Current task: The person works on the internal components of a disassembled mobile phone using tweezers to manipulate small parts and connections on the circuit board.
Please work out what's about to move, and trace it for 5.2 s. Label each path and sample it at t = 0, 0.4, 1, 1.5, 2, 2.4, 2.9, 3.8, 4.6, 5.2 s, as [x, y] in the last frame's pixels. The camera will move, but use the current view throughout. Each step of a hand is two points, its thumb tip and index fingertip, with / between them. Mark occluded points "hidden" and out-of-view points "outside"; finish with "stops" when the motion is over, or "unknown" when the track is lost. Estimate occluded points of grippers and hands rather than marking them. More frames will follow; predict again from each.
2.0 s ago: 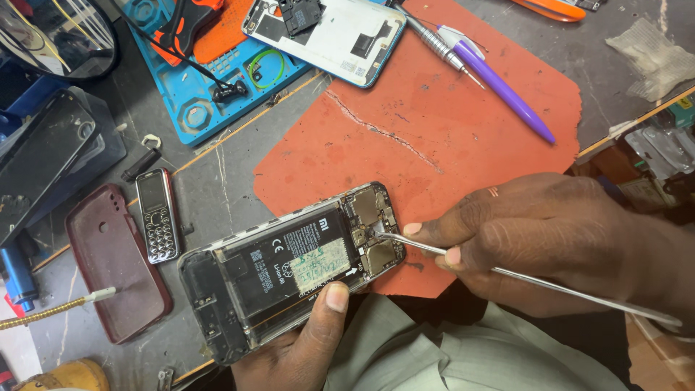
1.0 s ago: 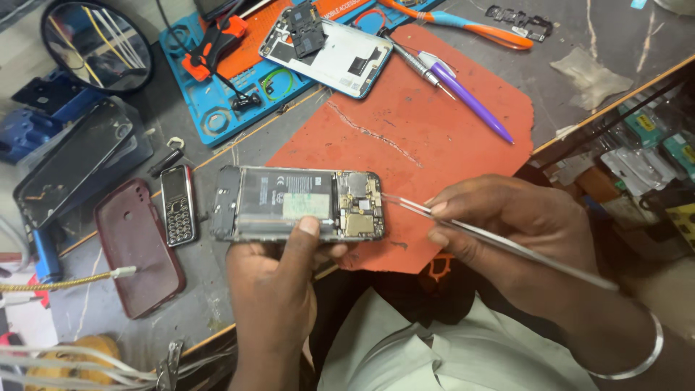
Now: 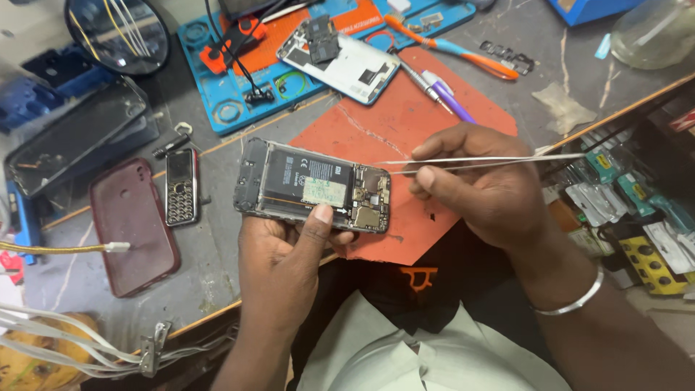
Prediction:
metal tweezers: [484, 162] [490, 174] [478, 180] [474, 175] [470, 162] [466, 160] [456, 146] [460, 135] [454, 120] [450, 114]
right hand: [423, 176]/[418, 158] [428, 189]/[422, 174] [422, 194]/[418, 182] [422, 192]/[416, 181] [416, 185]/[411, 176] [418, 182]/[412, 175] [414, 175]/[409, 170] [408, 184]/[406, 171] [406, 174]/[404, 166] [402, 172]/[401, 162]

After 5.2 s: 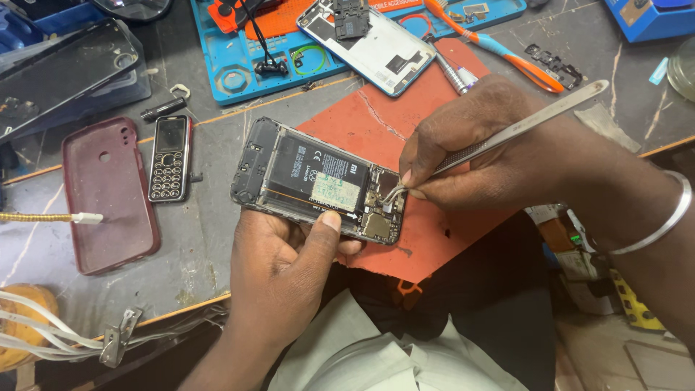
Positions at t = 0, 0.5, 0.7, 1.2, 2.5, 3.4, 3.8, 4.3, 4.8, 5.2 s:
opened smartphone with exposed battery: [319, 181] [320, 184] [320, 183] [318, 184] [295, 159] [300, 155] stops
metal tweezers: [495, 140] [504, 142] [507, 145] [503, 169] [523, 183] [514, 142] [519, 141] [518, 163] [518, 149] [525, 111]
tiny dark phone component: hidden hidden hidden hidden [419, 213] [415, 199] [413, 193] [410, 200] hidden hidden
left hand: [329, 214]/[327, 198] [332, 214]/[321, 196] [333, 216]/[320, 195] [328, 219]/[320, 197] [271, 191]/[232, 153] [430, 266]/[406, 195] [429, 268]/[401, 192] [430, 269]/[402, 197] [428, 264]/[402, 188] [430, 253]/[403, 180]
right hand: [426, 195]/[426, 184] [433, 198]/[431, 188] [430, 199]/[429, 191] [438, 213]/[430, 205] [459, 209]/[459, 202] [445, 182]/[454, 182] [455, 169]/[461, 171] [445, 190]/[455, 195] [451, 187]/[458, 176] [458, 168]/[461, 157]

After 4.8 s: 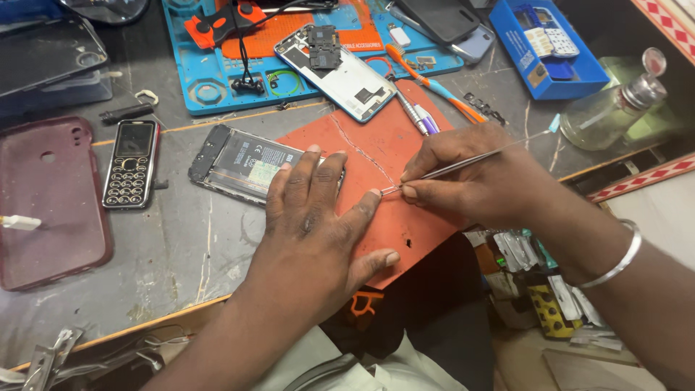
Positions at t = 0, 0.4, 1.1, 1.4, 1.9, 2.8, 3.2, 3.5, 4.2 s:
opened smartphone with exposed battery: [265, 169] [265, 169] [265, 169] [265, 169] [265, 169] [265, 169] [265, 169] [265, 169] [284, 182]
metal tweezers: [462, 164] [465, 136] [456, 124] [447, 113] [433, 96] [411, 91] [481, 168] [472, 193] [463, 206]
tiny dark phone component: hidden hidden [380, 183] [381, 180] [378, 175] [377, 179] [385, 197] [382, 200] [384, 180]
left hand: [393, 262]/[370, 195] [394, 252]/[370, 189] [395, 245]/[370, 190] [396, 241]/[370, 185] [390, 241]/[370, 177] [388, 245]/[366, 182] [387, 259]/[356, 184] [378, 243]/[360, 184] [312, 193]/[297, 154]
right hand: [411, 194]/[415, 187] [415, 180]/[418, 171] [414, 175]/[413, 166] [412, 169]/[407, 160] [403, 158]/[398, 152] [396, 154]/[393, 155] [422, 198]/[423, 180] [423, 208]/[420, 192] [405, 195]/[417, 188]

